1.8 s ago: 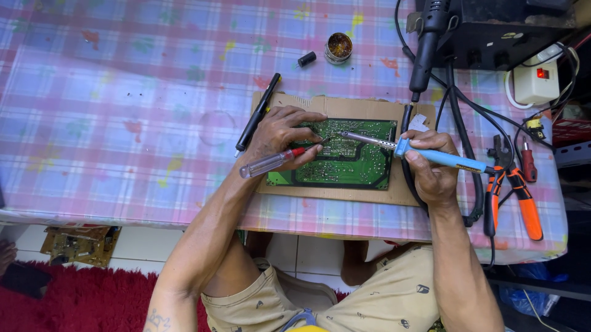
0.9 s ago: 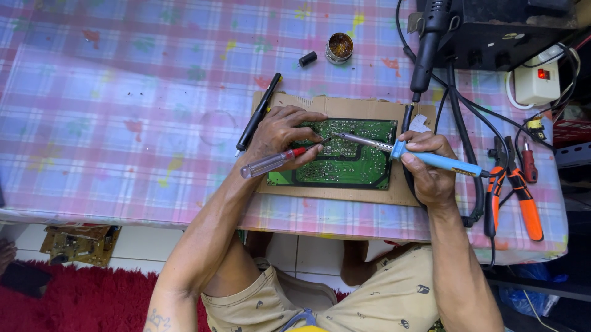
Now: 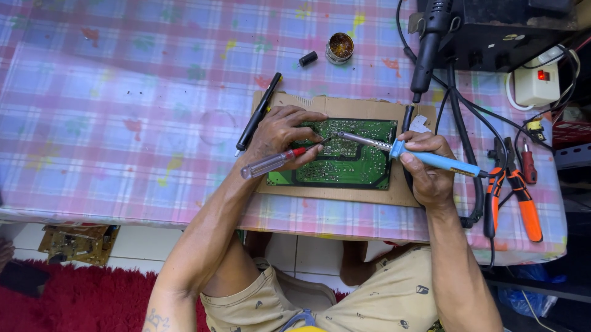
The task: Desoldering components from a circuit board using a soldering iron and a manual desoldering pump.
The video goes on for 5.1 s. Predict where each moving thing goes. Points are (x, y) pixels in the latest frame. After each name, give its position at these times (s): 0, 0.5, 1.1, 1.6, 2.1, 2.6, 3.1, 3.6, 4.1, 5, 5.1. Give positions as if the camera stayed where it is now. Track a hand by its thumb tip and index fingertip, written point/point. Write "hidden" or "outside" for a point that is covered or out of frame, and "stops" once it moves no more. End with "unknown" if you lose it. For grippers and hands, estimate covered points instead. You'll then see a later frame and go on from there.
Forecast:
blue soldering iron: (406, 152) (405, 153) (404, 153) (405, 154) (406, 155) (404, 155) (433, 139) (429, 138) stops
screwdriver with clear and red handle: (282, 159) (275, 158) (275, 157) (276, 157) (277, 157) (277, 158) (274, 160) (281, 149) (298, 167) (292, 159) (291, 159)
left hand: (320, 144)/(318, 142) (318, 145)/(314, 143) (318, 145)/(313, 143) (317, 144)/(312, 144) (317, 145)/(312, 144) (318, 145)/(313, 143) (317, 146)/(311, 144) (319, 139)/(314, 137) (332, 163)/(328, 157) (321, 134)/(316, 135) (326, 141)/(318, 143)
right hand: (402, 151)/(407, 149) (401, 152)/(407, 150) (400, 153)/(407, 149) (401, 153)/(407, 150) (401, 155)/(407, 153) (399, 154)/(406, 152) (446, 137)/(451, 136) (438, 133)/(443, 133) (437, 132)/(440, 129) (442, 131)/(445, 130) (441, 131)/(445, 130)

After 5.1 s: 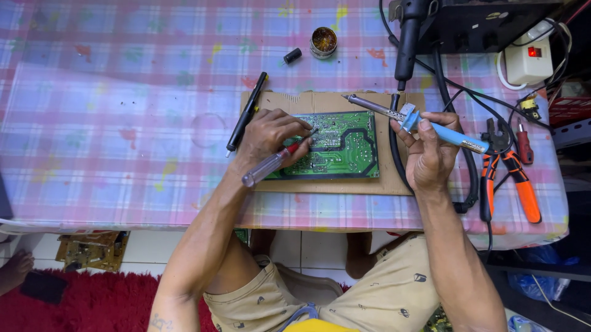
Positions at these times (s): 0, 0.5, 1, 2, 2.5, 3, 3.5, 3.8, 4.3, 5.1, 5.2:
screwdriver with clear and red handle: (280, 157) (268, 145) (276, 147) (269, 142) (270, 140) (265, 142) (260, 143) (262, 143) (263, 146) (259, 143) (257, 142)
left hand: (312, 137)/(305, 139) (299, 125)/(296, 125) (309, 137)/(307, 135) (298, 130)/(297, 129) (296, 128)/(296, 125) (295, 139)/(294, 136) (291, 137)/(292, 133) (291, 138)/(291, 134) (289, 137)/(288, 134) (285, 133)/(284, 130) (284, 132)/(283, 128)

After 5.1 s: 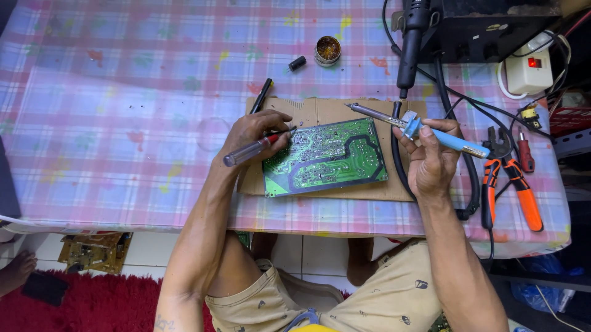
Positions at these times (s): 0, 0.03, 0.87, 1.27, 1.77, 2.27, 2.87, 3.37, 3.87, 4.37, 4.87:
blue soldering iron: (416, 128) (415, 128) (411, 127) (406, 128) (404, 139) (402, 139) (398, 140) (399, 140) (400, 140) stops
screwdriver with clear and red handle: (260, 145) (259, 144) (269, 136) (273, 138) (268, 140) (263, 144) (271, 145) (268, 147) (270, 146) (273, 148) (273, 152)
green circuit board: (324, 158) (325, 157) (321, 151) (318, 153) (309, 153) (307, 153) (303, 158) (302, 157) (303, 158) stops
left hand: (287, 135)/(286, 132) (286, 134)/(284, 131) (288, 103)/(282, 100) (296, 110)/(293, 104) (298, 113)/(294, 110) (298, 127)/(293, 124) (298, 126)/(294, 124) (300, 139)/(292, 142) (300, 141)/(294, 143) (303, 143)/(299, 144) (306, 145)/(302, 143)
right hand: (424, 123)/(430, 122) (423, 123)/(429, 123) (426, 125)/(425, 124) (417, 127)/(420, 127) (404, 134)/(409, 136) (405, 132)/(409, 133) (398, 134)/(405, 133) (396, 138)/(404, 135) (399, 138)/(406, 135) (398, 136)/(404, 134) (403, 137)/(408, 134)

